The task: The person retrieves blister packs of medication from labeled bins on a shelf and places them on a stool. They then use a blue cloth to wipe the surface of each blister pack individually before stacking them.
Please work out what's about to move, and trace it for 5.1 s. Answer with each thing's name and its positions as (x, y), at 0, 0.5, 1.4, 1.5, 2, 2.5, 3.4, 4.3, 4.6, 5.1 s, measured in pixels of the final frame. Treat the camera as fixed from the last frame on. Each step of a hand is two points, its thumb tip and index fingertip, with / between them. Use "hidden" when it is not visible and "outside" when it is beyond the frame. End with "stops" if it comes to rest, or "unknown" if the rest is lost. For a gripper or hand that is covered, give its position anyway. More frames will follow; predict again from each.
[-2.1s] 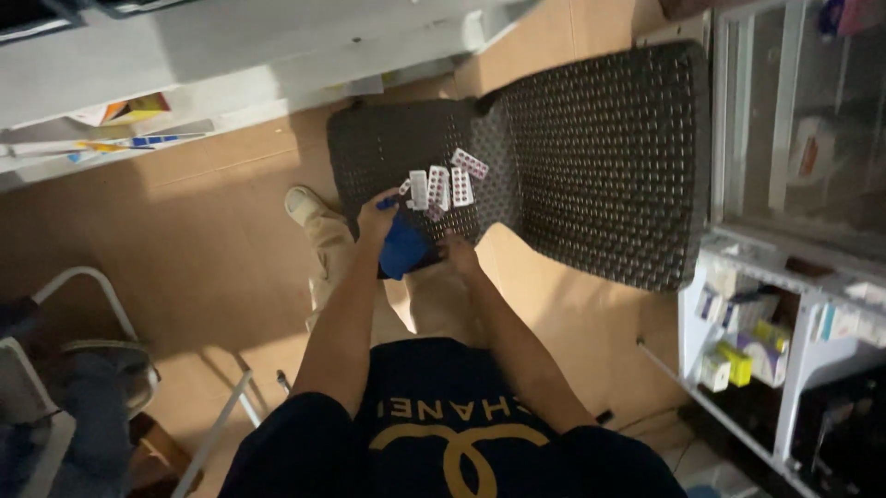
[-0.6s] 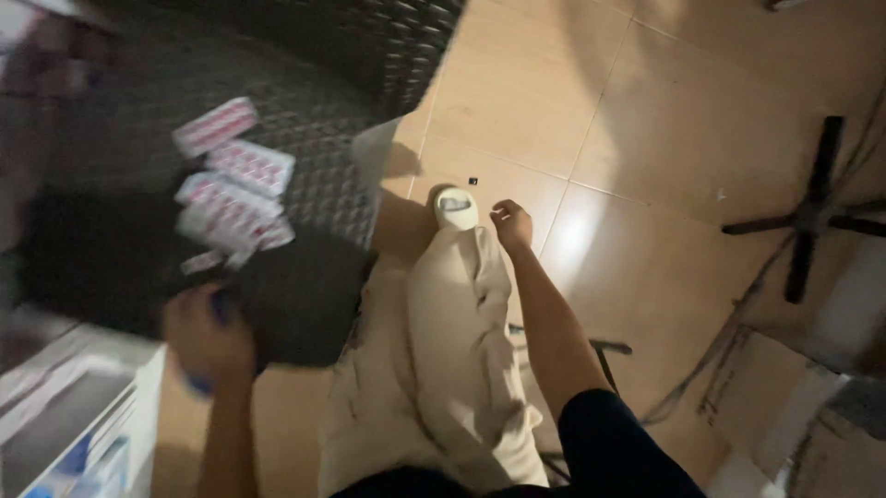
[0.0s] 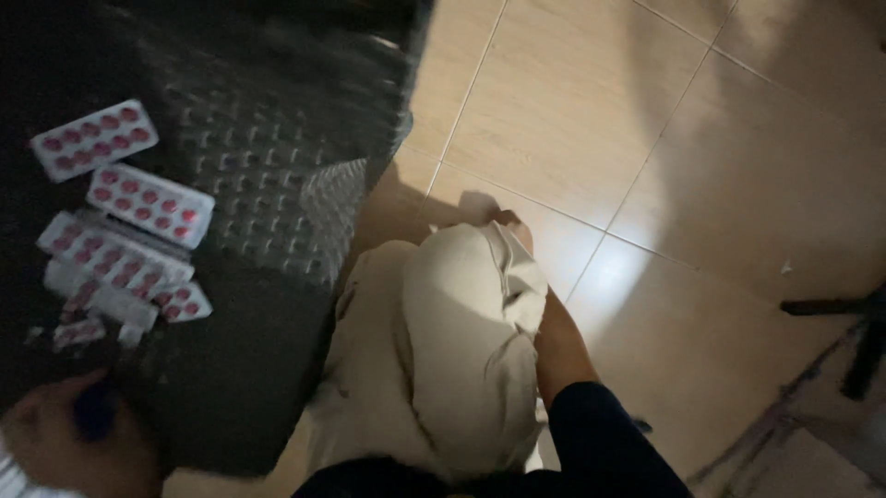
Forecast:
blue cloth: (94, 412) (150, 346) outside outside outside (326, 317) (380, 274) outside outside outside
small dark blister piece: (447, 229) (325, 259) hidden hidden hidden hidden hidden hidden hidden hidden
blister pack of red pills: (113, 255) (113, 255) (113, 255) (113, 255) (113, 255) (113, 255) (234, 174) outside outside outside
left hand: (125, 392)/(112, 371) (151, 351)/(123, 330) outside outside outside (270, 295)/(262, 264) (261, 160)/(245, 154) outside outside unknown
right hand: (493, 221)/(492, 214) (327, 251)/(330, 237) unknown

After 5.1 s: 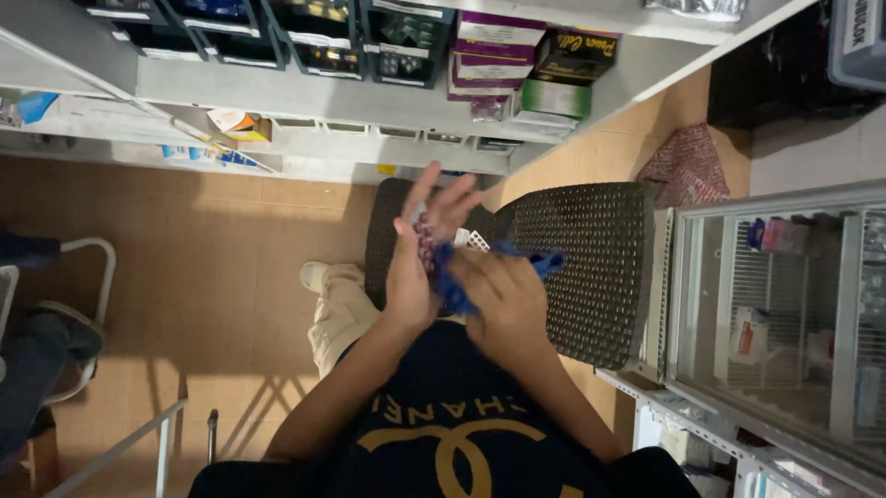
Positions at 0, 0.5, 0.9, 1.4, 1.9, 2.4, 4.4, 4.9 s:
blue cloth: (464, 277) (465, 284) (466, 279) (496, 249) (498, 265) (474, 301) (483, 275) (486, 274)
blister pack of red pills: (425, 242) (449, 227) (456, 233) (456, 251) (472, 270) (458, 234) hidden hidden
left hand: (393, 221)/(435, 166) (426, 201)/(474, 168) (433, 203)/(490, 178) (445, 213)/(493, 189) (459, 240)/(491, 210) (449, 221)/(462, 188) unknown
right hand: (471, 297)/(454, 263) (458, 303)/(450, 277) (469, 286)/(457, 268) (501, 253)/(491, 235) (493, 243)/(506, 225) (465, 268)/(476, 249) (479, 289)/(479, 266) (483, 291)/(483, 266)

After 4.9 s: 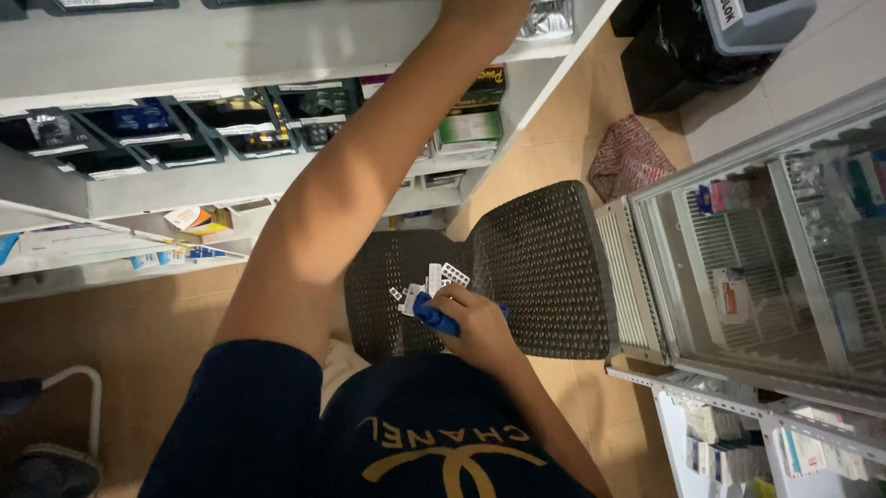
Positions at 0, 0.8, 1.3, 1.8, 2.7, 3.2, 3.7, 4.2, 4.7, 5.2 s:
blue cloth: (436, 314) (468, 345) (479, 375) (476, 362) (377, 288) (401, 293) (393, 322) (393, 322) (394, 315) (391, 308)
blister pack of red pills: (411, 299) (411, 299) (411, 299) (409, 278) (368, 302) (367, 291) (366, 278) (363, 293) (366, 298) (375, 303)
right hand: (438, 331)/(431, 307) (459, 303)/(475, 295) (472, 364)/(474, 341) (469, 350)/(474, 326) (364, 281)/(377, 258) (384, 273)/(406, 247) (397, 334)/(376, 300) (390, 322)/(383, 301) (395, 316)/(384, 302) (392, 307)/(386, 298)

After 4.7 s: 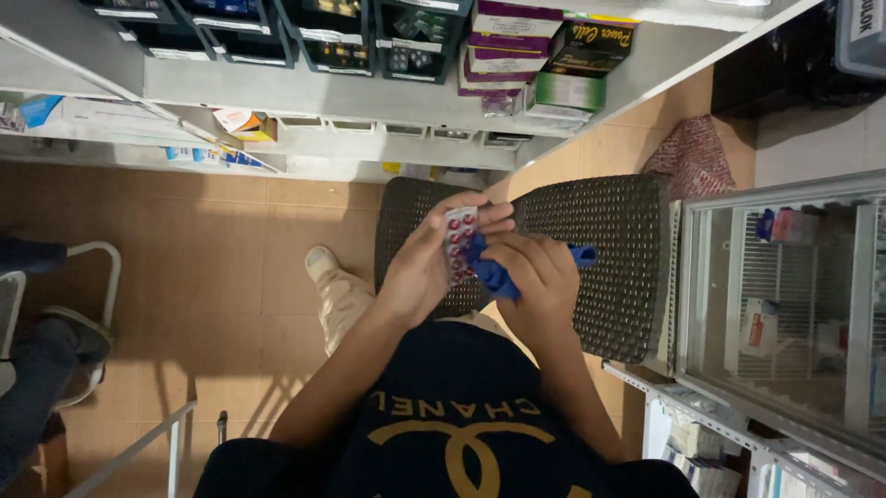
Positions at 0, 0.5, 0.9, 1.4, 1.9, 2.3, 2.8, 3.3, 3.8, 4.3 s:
blue cloth: (494, 268) (493, 261) (501, 259) (488, 282) (490, 281) (491, 305) (498, 227) (510, 243) (509, 244) (499, 299)
blister pack of red pills: (460, 243) (469, 251) (476, 261) (477, 227) (470, 239) (473, 235) (477, 253) (489, 245) (491, 218) (477, 234)
left hand: (434, 212)/(483, 197) (447, 217)/(501, 199) (457, 223)/(515, 208) (457, 208)/(508, 171) (442, 216)/(491, 173) (476, 215)/(504, 183) (440, 212)/(495, 194) (417, 225)/(517, 178) (417, 226)/(497, 176) (489, 227)/(504, 192)
right hand: (491, 270)/(489, 252) (492, 259)/(492, 248) (497, 253)/(500, 242) (484, 286)/(486, 254) (457, 289)/(492, 252) (477, 275)/(487, 260) (492, 215)/(505, 198) (502, 233)/(524, 222) (477, 256)/(510, 222) (480, 265)/(483, 245)

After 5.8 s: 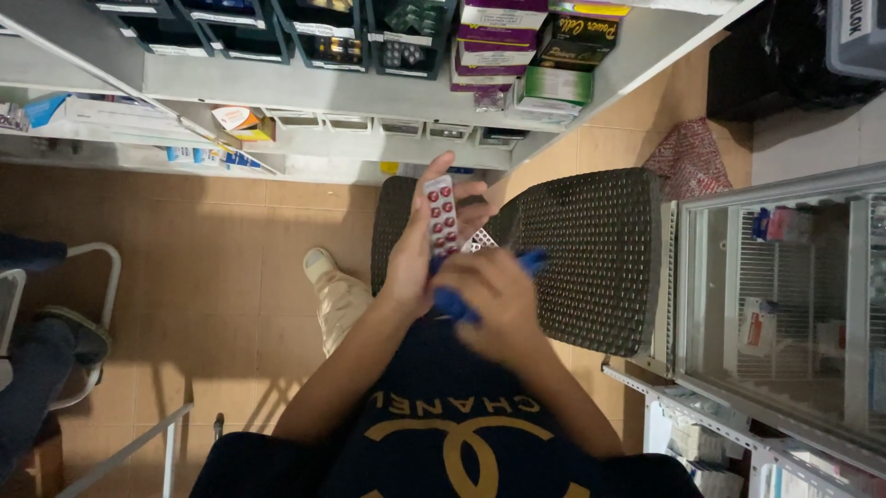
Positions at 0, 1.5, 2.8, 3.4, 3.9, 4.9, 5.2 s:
blue cloth: (464, 296) (458, 280) (489, 241) (503, 241) (489, 264) (499, 232) (513, 228)
blister pack of red pills: (442, 217) (448, 205) (468, 241) (472, 245) (466, 231) (495, 178) (504, 161)
left hand: (414, 192)/(446, 157) (419, 177)/(454, 138) (457, 194)/(499, 170) (475, 197)/(515, 166) (464, 185)/(506, 177) (476, 213)/(502, 190) (498, 171)/(511, 140)
right hand: (458, 304)/(441, 280) (456, 287)/(433, 259) (478, 230)/(473, 212) (487, 219)/(496, 206) (461, 256)/(485, 228) (490, 221)/(503, 204) (509, 205)/(525, 190)

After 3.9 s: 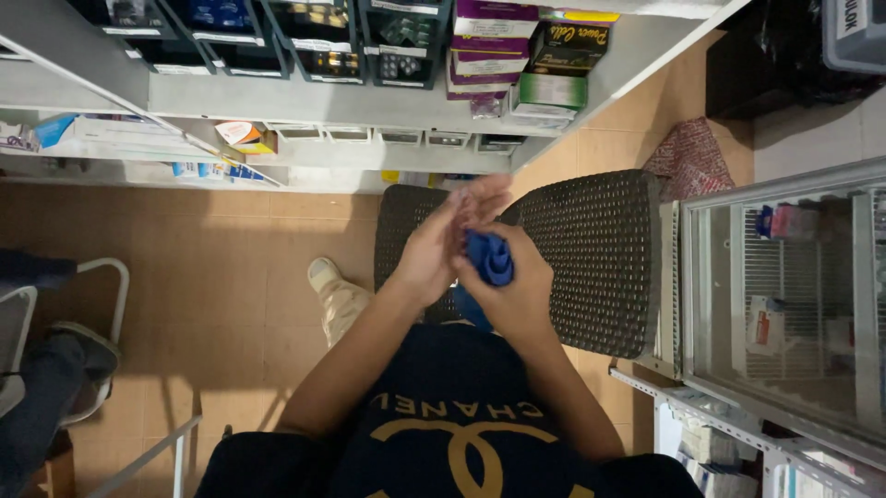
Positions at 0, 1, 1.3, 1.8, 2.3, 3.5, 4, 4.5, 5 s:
blue cloth: (485, 267) (493, 235) (507, 230) (499, 243) (503, 259) (495, 265) (478, 328) (478, 372) (485, 340)
blister pack of red pills: (461, 235) (488, 181) (496, 164) outside outside hidden hidden hidden hidden
blister pack with silver foil back: hidden hidden hidden hidden hidden hidden (471, 236) (471, 236) (454, 240)
left hand: (457, 190)/(499, 181) (470, 217)/(496, 194) (490, 175)/(502, 144) outside outside unknown
right hand: (457, 260)/(480, 231) (484, 224)/(497, 207) (502, 207)/(517, 193) (480, 244)/(489, 215) (471, 258)/(476, 238) (474, 254)/(483, 232) (477, 314)/(465, 296) (473, 356)/(471, 333) (483, 324)/(488, 306)

